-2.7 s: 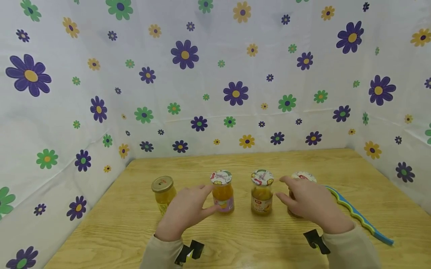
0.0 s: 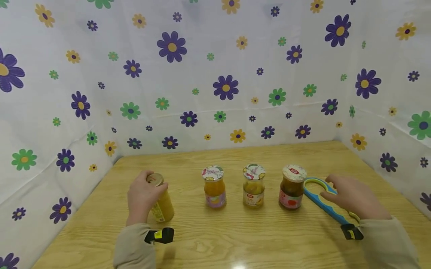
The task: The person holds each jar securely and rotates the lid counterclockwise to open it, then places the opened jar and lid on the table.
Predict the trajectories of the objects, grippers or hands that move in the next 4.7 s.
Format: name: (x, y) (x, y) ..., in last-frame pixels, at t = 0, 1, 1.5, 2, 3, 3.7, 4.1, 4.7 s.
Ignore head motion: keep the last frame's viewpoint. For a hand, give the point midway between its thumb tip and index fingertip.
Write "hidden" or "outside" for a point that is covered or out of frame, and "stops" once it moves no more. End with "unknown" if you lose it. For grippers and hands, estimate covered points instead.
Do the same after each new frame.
tall glass jar of yellow fruit: (162, 203) (159, 203) (158, 204) (158, 203) (163, 203) (185, 206) (192, 208) (216, 216)
gold metal jar lid: (156, 179) (153, 180) (153, 180) (153, 180) (158, 182) (180, 183) (188, 187) (213, 193)
blue and green jar opener: (330, 204) (325, 201) (324, 199) (327, 194) (337, 164) (299, 157) (289, 160) (270, 166)
left hand: (157, 175) (157, 176) (157, 176) (155, 175) (163, 181) (184, 184) (190, 190) (213, 192)
right hand: (310, 186) (315, 209) (316, 206) (322, 194) (331, 174) (302, 163) (291, 165) (271, 169)

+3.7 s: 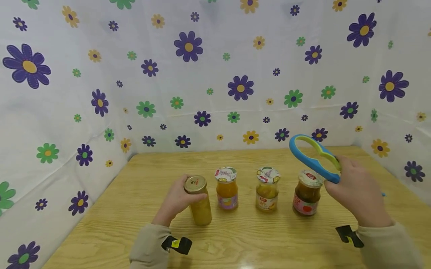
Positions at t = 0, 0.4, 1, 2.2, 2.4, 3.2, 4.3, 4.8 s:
tall glass jar of yellow fruit: (200, 206) (206, 209) (230, 217) (240, 217) (240, 217) (252, 224) hidden hidden
gold metal jar lid: (195, 183) (202, 188) (226, 194) (237, 193) (237, 191) (251, 196) hidden hidden
blue and green jar opener: (323, 162) (310, 166) (288, 171) (253, 184) (249, 187) (246, 196) stops
left hand: (197, 184) (203, 190) (226, 193) (237, 193) (237, 192) (249, 199) unknown
right hand: (320, 168) (309, 169) (287, 172) (257, 183) (253, 185) (248, 191) (248, 195) (247, 197)

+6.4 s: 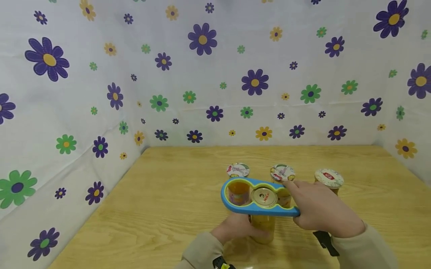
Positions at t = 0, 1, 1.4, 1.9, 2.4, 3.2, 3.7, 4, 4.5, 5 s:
tall glass jar of yellow fruit: (263, 223) (260, 221) (261, 221) (260, 220) (260, 219) (259, 218) (258, 218) stops
left hand: (261, 209) (260, 205) (262, 204) (261, 203) (261, 203) (259, 201) (258, 200) (257, 200) (256, 203) (255, 202)

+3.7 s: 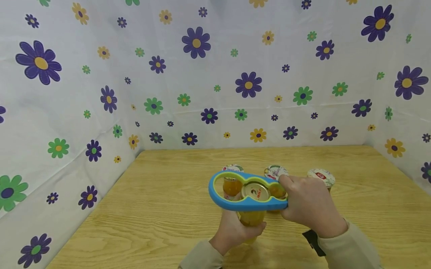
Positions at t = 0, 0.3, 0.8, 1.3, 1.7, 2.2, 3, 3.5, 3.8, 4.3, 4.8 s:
blue and green jar opener: (253, 192) (253, 191) (256, 193) (255, 193) (253, 191) (253, 190) (252, 188) (252, 190) (251, 193) (253, 199) (254, 201)
left hand: (251, 201) (251, 200) (250, 204) (248, 203) (248, 200) (248, 198) (247, 200) (247, 199) (248, 202) (253, 210) (254, 213)
right hand: (274, 192) (275, 193) (268, 190) (265, 192) (268, 193) (269, 192) (266, 191) (272, 195) stops

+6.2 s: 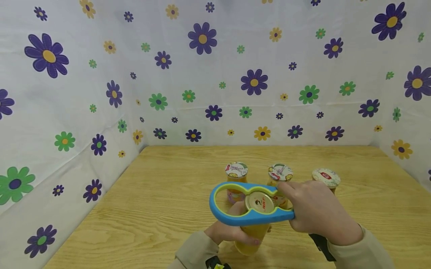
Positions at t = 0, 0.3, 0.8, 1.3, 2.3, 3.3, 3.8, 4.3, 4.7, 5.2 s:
tall glass jar of yellow fruit: (253, 230) (255, 229) (259, 220) (257, 217) (254, 221) (252, 227) (252, 225) (252, 222) stops
gold metal jar lid: (259, 203) (260, 201) (263, 194) (261, 192) (257, 196) (256, 201) (256, 200) (256, 198) stops
blue and green jar opener: (257, 204) (258, 202) (261, 195) (259, 193) (255, 197) (254, 202) (254, 201) (255, 199) stops
left hand: (256, 219) (258, 212) (258, 203) (255, 201) (254, 204) (253, 212) (254, 214) (252, 211) (250, 208) (249, 207)

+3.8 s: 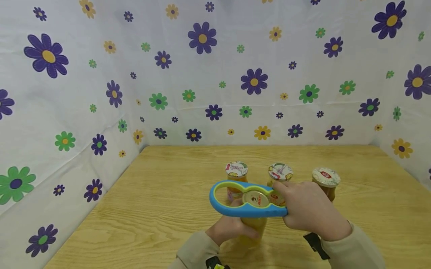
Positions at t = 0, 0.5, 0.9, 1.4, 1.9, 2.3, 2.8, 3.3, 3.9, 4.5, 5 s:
tall glass jar of yellow fruit: (253, 224) (252, 221) (250, 220) (249, 220) (239, 212) (220, 201) (200, 190) (194, 186) stops
gold metal jar lid: (256, 200) (257, 198) (256, 196) (256, 195) (265, 187) (268, 183) (268, 183) (267, 183) (267, 183) (276, 159) (263, 165)
blue and green jar opener: (254, 200) (255, 198) (254, 196) (255, 196) (263, 187) (266, 183) (266, 183) (265, 183) (265, 183) (279, 158) (266, 163)
left hand: (254, 213) (253, 211) (250, 207) (249, 206) (239, 199) (219, 191) (199, 180) (190, 176) (192, 177) (191, 178) (186, 172)
right hand: (269, 197) (270, 195) (271, 195) (271, 195) (281, 191) (283, 188) (282, 188) (283, 190) (282, 190) (267, 180) (253, 182)

